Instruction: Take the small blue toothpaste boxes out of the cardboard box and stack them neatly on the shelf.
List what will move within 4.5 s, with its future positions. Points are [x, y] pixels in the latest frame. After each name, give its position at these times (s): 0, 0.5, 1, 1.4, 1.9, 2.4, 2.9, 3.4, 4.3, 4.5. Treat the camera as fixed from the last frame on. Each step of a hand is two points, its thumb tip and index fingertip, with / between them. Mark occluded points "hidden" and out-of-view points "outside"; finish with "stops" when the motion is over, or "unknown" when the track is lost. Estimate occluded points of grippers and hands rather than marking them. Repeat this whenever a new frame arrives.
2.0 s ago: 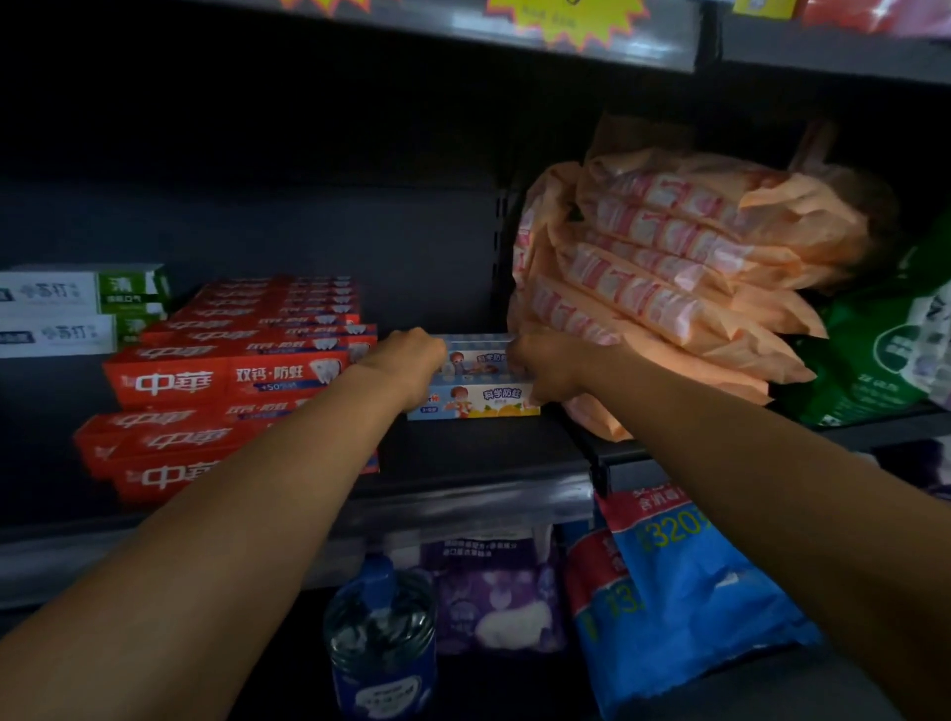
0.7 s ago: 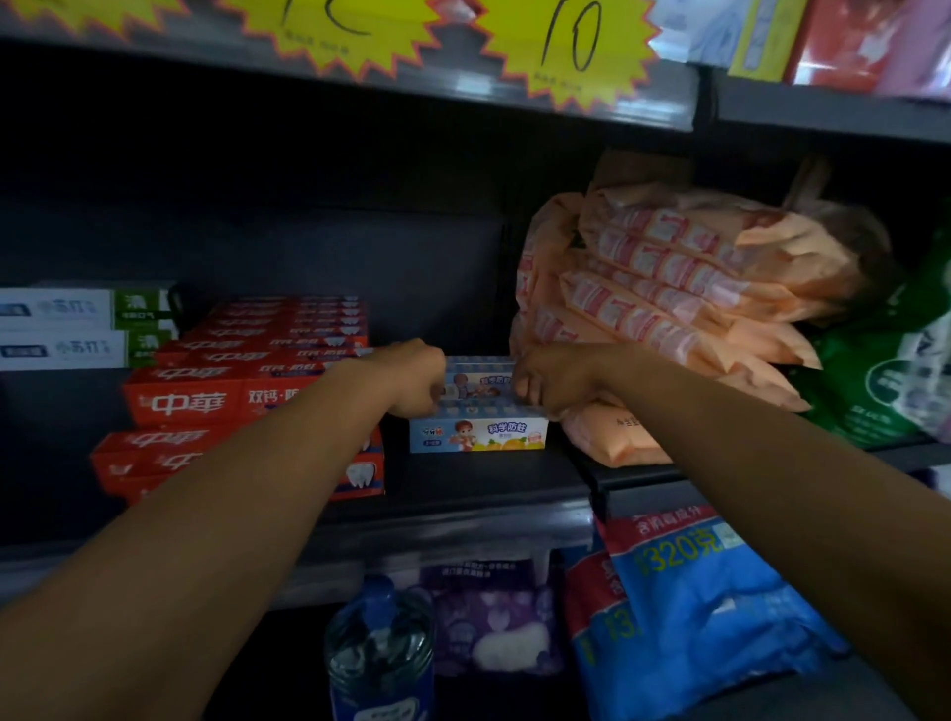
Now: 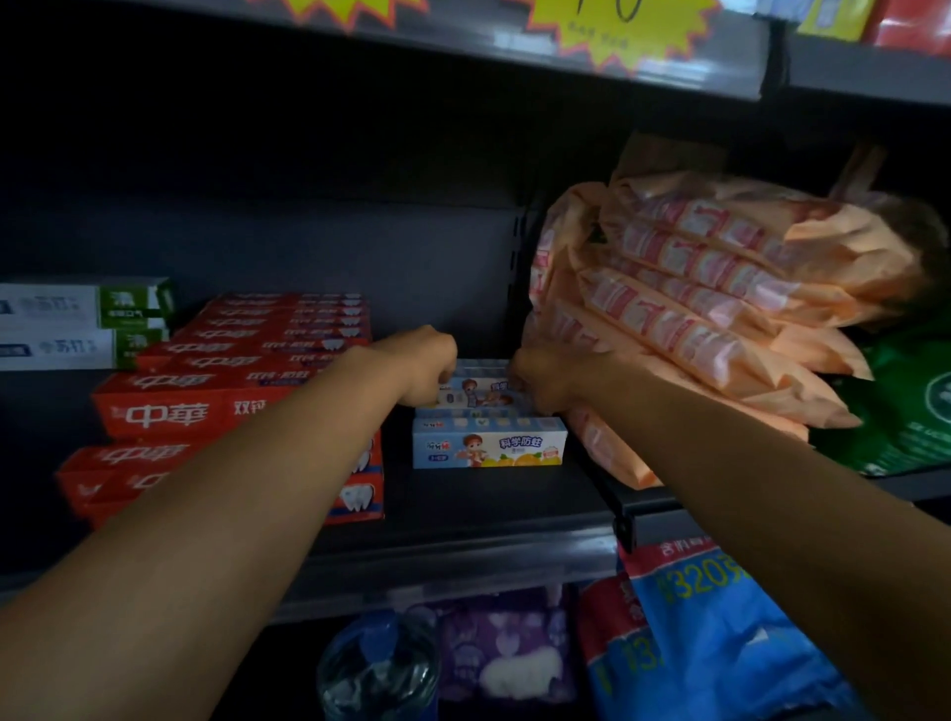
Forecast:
small blue toothpaste box: [481, 391] [482, 393] [490, 379] [483, 377] [487, 377] [487, 371] [484, 401] [482, 404] stops
left hand: [431, 391]/[438, 390] [431, 393]/[444, 380] [434, 394]/[440, 367] [424, 381]/[433, 361] [420, 360]/[427, 359] [419, 369]/[436, 348] [428, 393]/[441, 377] [430, 391]/[439, 385] [438, 508]/[435, 470] [423, 691]/[399, 679]
right hand: [522, 399]/[516, 386] [533, 411]/[522, 384] [552, 382]/[533, 339] [548, 382]/[529, 340] [549, 365]/[534, 350] [549, 362]/[534, 344] [537, 393]/[525, 368] [531, 396]/[523, 376] [553, 480]/[529, 420] [548, 636]/[527, 566]

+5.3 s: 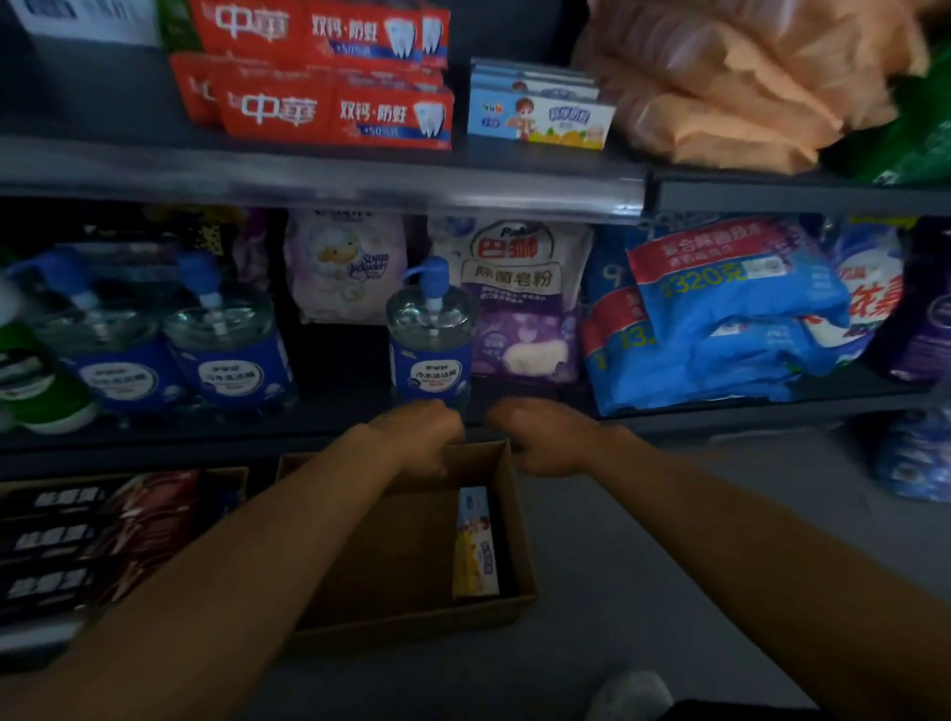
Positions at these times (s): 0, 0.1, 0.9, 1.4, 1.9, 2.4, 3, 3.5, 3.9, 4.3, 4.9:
small blue toothpaste box: [475, 543] [475, 543] [477, 525] [478, 514] [477, 334] [547, 70] [584, 55] [565, 105] [556, 130] [556, 128] [562, 104]
right hand: [508, 457]/[494, 433] [503, 462]/[491, 443] [516, 444]/[495, 433] [518, 426]/[499, 405] [561, 287]/[537, 248] [612, 61]/[603, 44] [651, 61]/[631, 21] [618, 109]/[598, 71] [611, 131]/[586, 103] [608, 122]/[582, 93] [605, 109]/[581, 64]

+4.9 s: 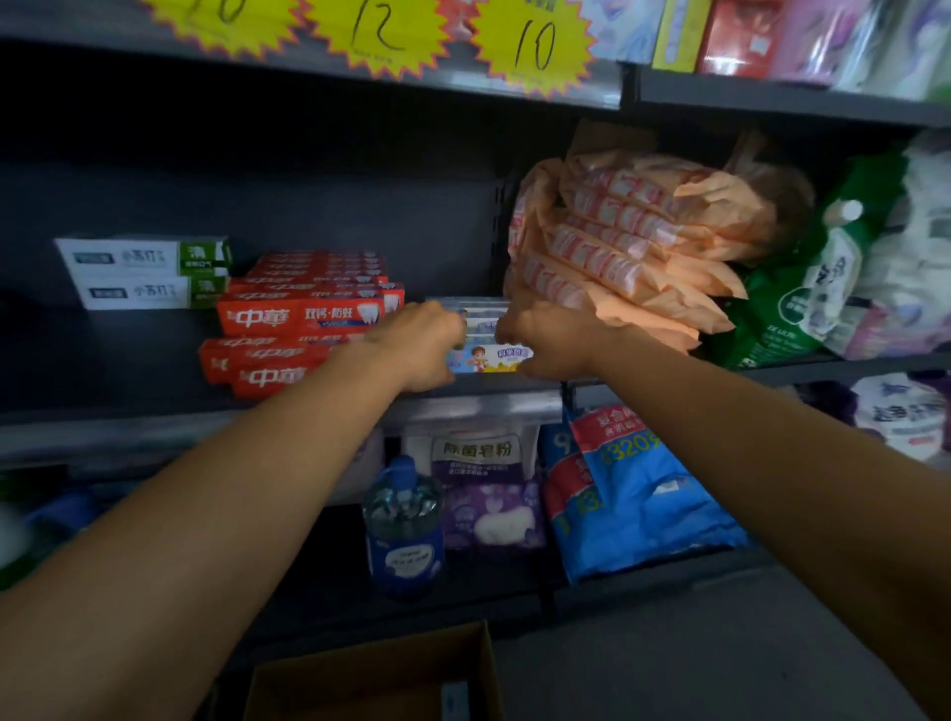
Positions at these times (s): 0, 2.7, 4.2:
small blue toothpaste box: [455, 702] outside [491, 407]
left hand: [451, 374]/[454, 343] outside [453, 408]/[465, 360]
right hand: [514, 361]/[495, 330] [505, 620]/[485, 591] [529, 410]/[520, 391]

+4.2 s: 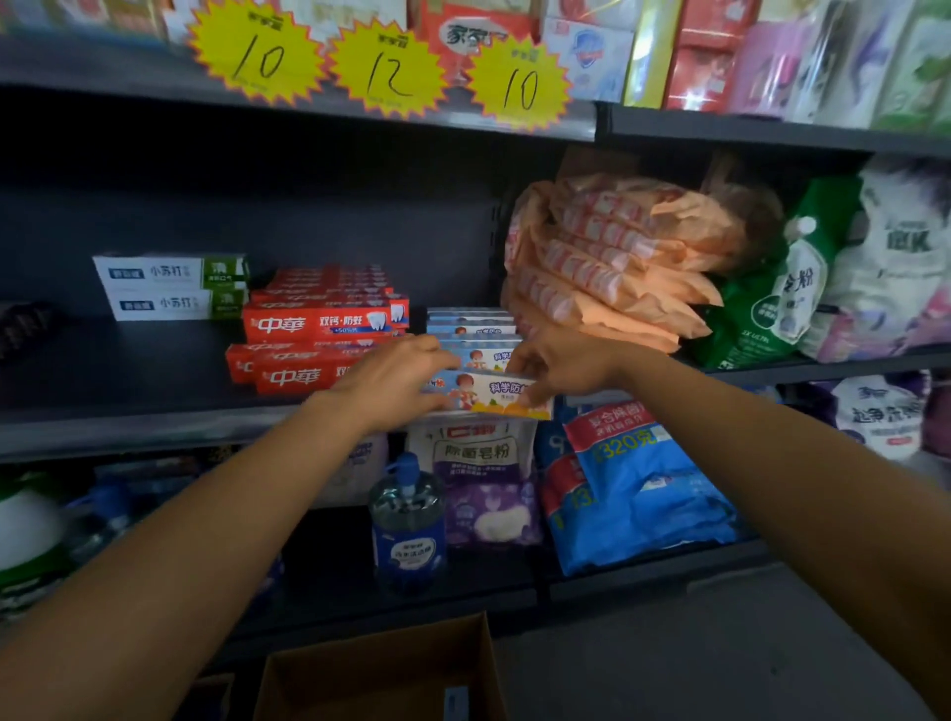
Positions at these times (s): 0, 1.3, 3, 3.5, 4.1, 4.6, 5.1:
small blue toothpaste box: [486, 394] [484, 362] hidden hidden hidden [487, 353] [487, 353]
small blue toothpaste box: [456, 705] [456, 705] [456, 705] [453, 704] [449, 703] [451, 594] [467, 469]
left hand: [453, 397]/[463, 357] [447, 356]/[458, 342] [451, 708]/[468, 691] unknown
right hand: [521, 400]/[512, 384] [517, 351]/[506, 336] [505, 621]/[483, 579] [504, 627]/[481, 588] [496, 621]/[472, 582] [489, 571]/[474, 516] [498, 491]/[480, 445]

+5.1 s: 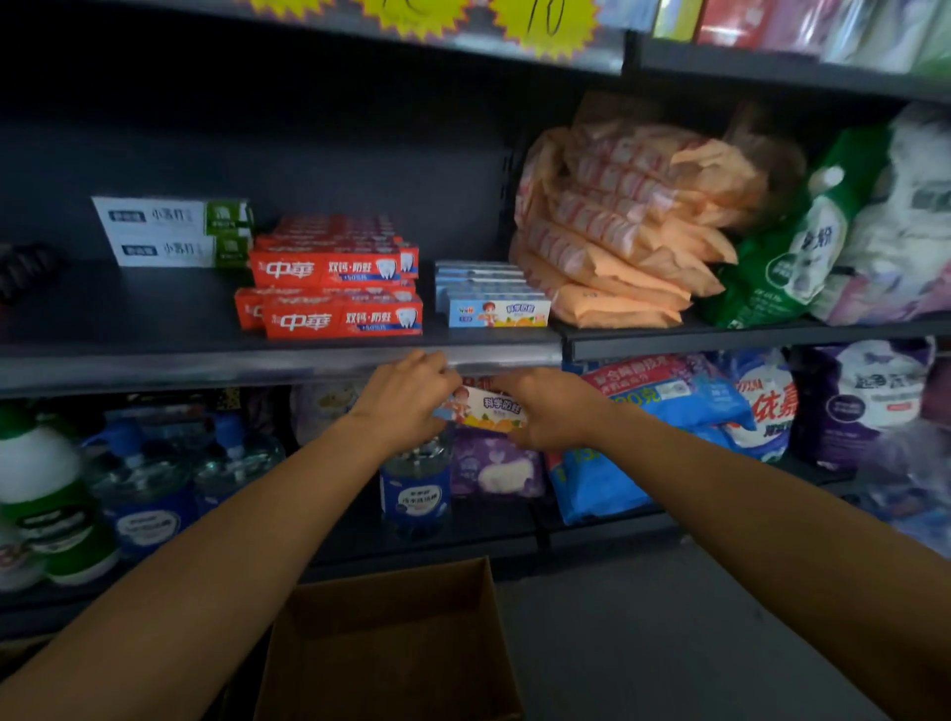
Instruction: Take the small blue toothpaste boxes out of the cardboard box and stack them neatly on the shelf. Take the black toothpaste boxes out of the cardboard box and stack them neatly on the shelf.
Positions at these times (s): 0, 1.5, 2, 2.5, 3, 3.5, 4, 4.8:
small blue toothpaste box: [481, 409] [499, 313] [499, 317] [499, 317] hidden hidden hidden hidden
left hand: [446, 412]/[459, 376] [471, 311]/[466, 297] [471, 310]/[467, 295] [261, 392]/[263, 375] [80, 566]/[88, 546] [58, 610]/[72, 596] [63, 647]/[84, 627] [51, 689]/[83, 651]
right hand: [508, 436]/[491, 392] [535, 307]/[519, 292] [521, 303]/[503, 282] [327, 357]/[311, 333] [154, 534]/[134, 514] [145, 599]/[134, 582] [131, 688]/[124, 651] outside/[147, 673]

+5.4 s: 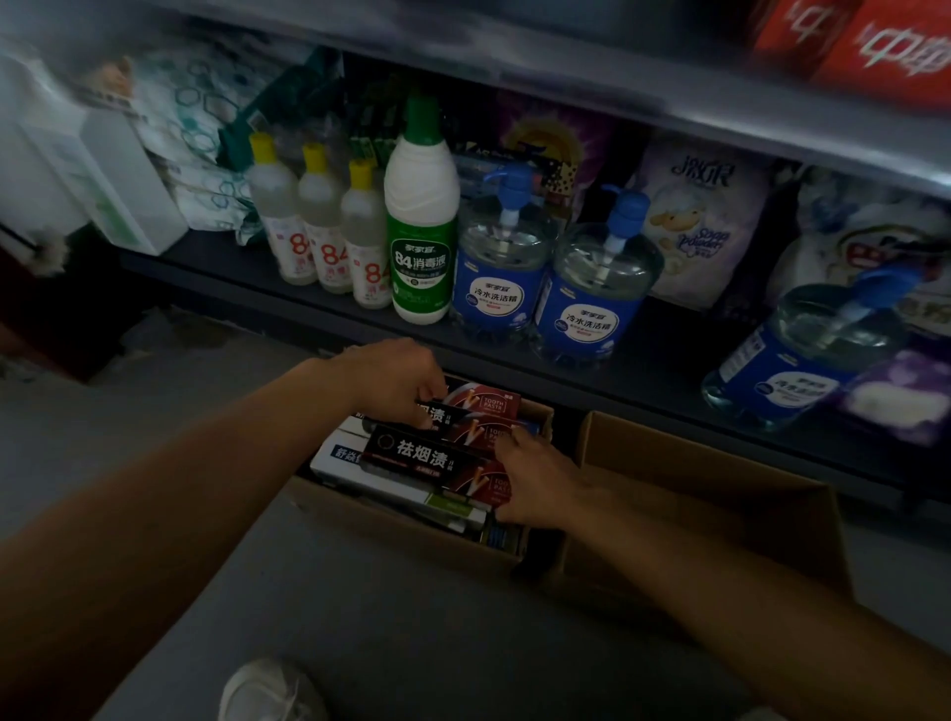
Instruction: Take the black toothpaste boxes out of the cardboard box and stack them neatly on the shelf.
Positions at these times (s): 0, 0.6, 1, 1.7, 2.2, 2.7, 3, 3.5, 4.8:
black and red toothpaste box: [438, 464] [437, 461] [469, 365] [572, 98] outside outside outside outside hidden
left hand: [431, 423]/[445, 394] [431, 410]/[446, 379] [450, 337]/[456, 299] [471, 88]/[486, 65] outside outside outside outside outside
right hand: [484, 508]/[487, 438] [503, 492]/[500, 455] [547, 395]/[554, 352] [733, 144]/[751, 39] outside outside outside outside outside

